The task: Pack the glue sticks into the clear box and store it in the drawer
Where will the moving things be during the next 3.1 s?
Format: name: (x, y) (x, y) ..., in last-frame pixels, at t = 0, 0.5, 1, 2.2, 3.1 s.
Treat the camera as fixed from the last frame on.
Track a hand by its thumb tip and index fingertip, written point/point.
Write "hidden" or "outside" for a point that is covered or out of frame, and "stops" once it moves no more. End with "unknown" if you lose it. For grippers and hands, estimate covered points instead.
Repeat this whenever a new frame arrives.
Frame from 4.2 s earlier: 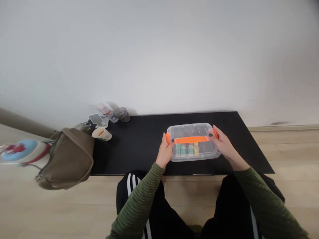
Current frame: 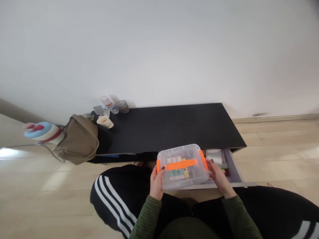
clear plastic box with orange latches: (182, 169) (181, 169) (179, 169) (177, 161) hidden
clear lid with orange handle: (182, 165) (181, 166) (179, 165) (177, 157) hidden
white drawer: (212, 170) (212, 170) (212, 170) (193, 151) (196, 144)
right hand: (210, 162)/(202, 161) (198, 170)/(198, 169) (194, 171)/(194, 171) (193, 176)/(192, 175) (189, 160)/(185, 157)

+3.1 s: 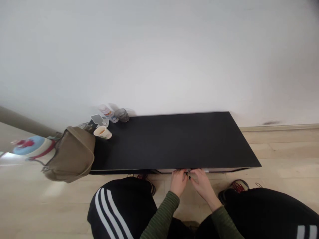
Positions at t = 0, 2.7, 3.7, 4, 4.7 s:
clear plastic box with orange latches: hidden hidden (214, 185) (203, 157) (191, 141)
clear lid with orange handle: hidden hidden (212, 180) (202, 151) (191, 138)
white drawer: (203, 171) (205, 192) (197, 175) (195, 171) (195, 171)
yellow glue stick: hidden hidden (212, 190) (204, 167) (194, 141)
left hand: (185, 176)/(187, 172) (194, 225)/(201, 219) unknown

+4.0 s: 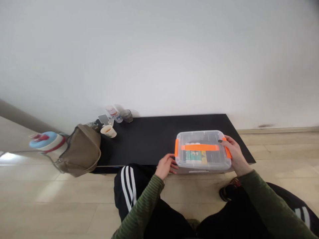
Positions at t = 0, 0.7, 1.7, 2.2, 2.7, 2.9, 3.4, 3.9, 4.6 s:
clear plastic box with orange latches: (202, 153) (192, 140) (190, 140) (184, 135) (178, 132) (179, 129) (178, 129) (177, 129) (175, 127)
clear lid with orange handle: (201, 148) (192, 137) (190, 137) (204, 132) (216, 128) stops
green and white glue stick: hidden (183, 137) (175, 135) (175, 135) (169, 132) (168, 132) hidden hidden (166, 134)
green and white glue stick: hidden (187, 138) (180, 137) (180, 137) (174, 133) (173, 133) (172, 134) (172, 130) (191, 148)
green and white glue stick: hidden hidden (190, 138) (190, 138) (183, 130) (182, 129) (177, 127) (173, 126) (191, 144)
yellow glue stick: (204, 157) (195, 136) (196, 134) (196, 134) (188, 129) (188, 128) hidden hidden (181, 130)
left hand: (172, 157)/(176, 157) (172, 129)/(174, 134) (169, 130)/(171, 134) unknown
right hand: (219, 142)/(221, 138) (207, 132)/(205, 132) (205, 130)/(205, 124) unknown

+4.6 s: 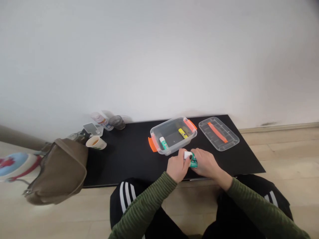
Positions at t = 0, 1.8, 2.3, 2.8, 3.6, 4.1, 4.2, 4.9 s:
green and white glue stick: (163, 143) (163, 143) (163, 143) (173, 149) (191, 161) (205, 148) (205, 147) (201, 145)
green and white glue stick: (193, 163) hidden hidden hidden (208, 148) stops
green and white glue stick: (193, 157) hidden hidden (204, 141) stops
yellow glue stick: (183, 133) (183, 133) (183, 133) (165, 142) (188, 153) (210, 136) (208, 136) hidden
white glue cap: (186, 157) hidden hidden hidden (192, 145) (192, 145) (192, 145) (193, 151)
white glue cap: (188, 154) (196, 148) stops
yellow glue cap: hidden hidden hidden hidden (183, 152) (198, 155) stops
left hand: (190, 158)/(189, 155) (158, 141)/(155, 132) (158, 141)/(155, 132) (157, 143)/(154, 132) (183, 153)/(183, 150) (197, 158)/(196, 153) (195, 157)/(197, 151) (193, 154)/(194, 146)
right hand: (192, 163)/(191, 156) (179, 137)/(180, 134) (171, 136)/(175, 134) (167, 146)/(168, 142) (191, 160)/(190, 153) (206, 141)/(211, 137) (205, 141)/(209, 137) (200, 146)/(203, 137)

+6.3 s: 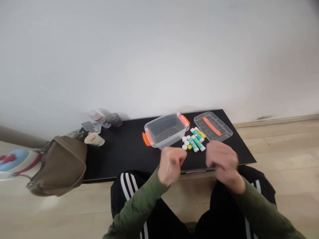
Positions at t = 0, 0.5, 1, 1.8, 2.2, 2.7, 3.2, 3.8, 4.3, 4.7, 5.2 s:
green and white glue stick: (193, 144) (193, 144) (193, 144) (192, 143) (187, 147) (187, 147) (188, 149) (185, 152) (180, 150) (177, 147) (175, 141)
white glue cap: (184, 147) (184, 147) (185, 146) (180, 142) (180, 140) (179, 142) (181, 144) (180, 145) (178, 143) (178, 141) (175, 137)
left hand: (178, 153)/(175, 169) (179, 138)/(180, 153) (186, 150)/(185, 146) (182, 143)/(179, 138) (178, 140)/(180, 141) (179, 142)/(178, 141) (180, 144)/(180, 142) (179, 144)/(180, 143) (183, 149)/(182, 146) (181, 146)/(178, 142) (179, 144)/(176, 138)
right hand: (219, 160)/(207, 170) (200, 136)/(201, 153) (201, 144)/(202, 144) (200, 145)/(201, 145) (191, 153)/(193, 150) (193, 155)/(192, 149) (193, 155)/(192, 149) (189, 156)/(186, 154) (182, 155)/(181, 154) (199, 144)/(197, 142) (202, 142)/(199, 140)

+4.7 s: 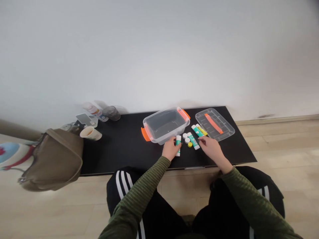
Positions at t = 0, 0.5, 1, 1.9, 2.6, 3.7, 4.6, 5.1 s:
green and white glue stick: (178, 145) (176, 138) (173, 149) (173, 149) (173, 149) (173, 149) hidden hidden
green and white glue stick: (193, 141) (193, 141) (193, 139) (194, 134) (187, 143) (184, 147) (181, 141) (181, 145)
green and white glue stick: (197, 131) (197, 131) (197, 131) (197, 131) (197, 131) (197, 131) (197, 131) (188, 132)
white glue cap: (187, 140) (187, 140) (184, 138) (179, 135) (176, 135) (178, 138) stops
left hand: (181, 144)/(179, 140) (179, 141)/(176, 135) (190, 149)/(191, 140) (182, 137)/(179, 133) (177, 136)/(176, 133) (179, 138)/(179, 135) (177, 146)/(177, 136) (180, 141)/(181, 134)
right hand: (200, 142)/(198, 140) (203, 140)/(200, 138) (196, 142)/(195, 140) (196, 140)/(196, 139) (191, 148)/(189, 144) (187, 151)/(184, 149) (182, 146)/(183, 143) (184, 142)/(185, 141)

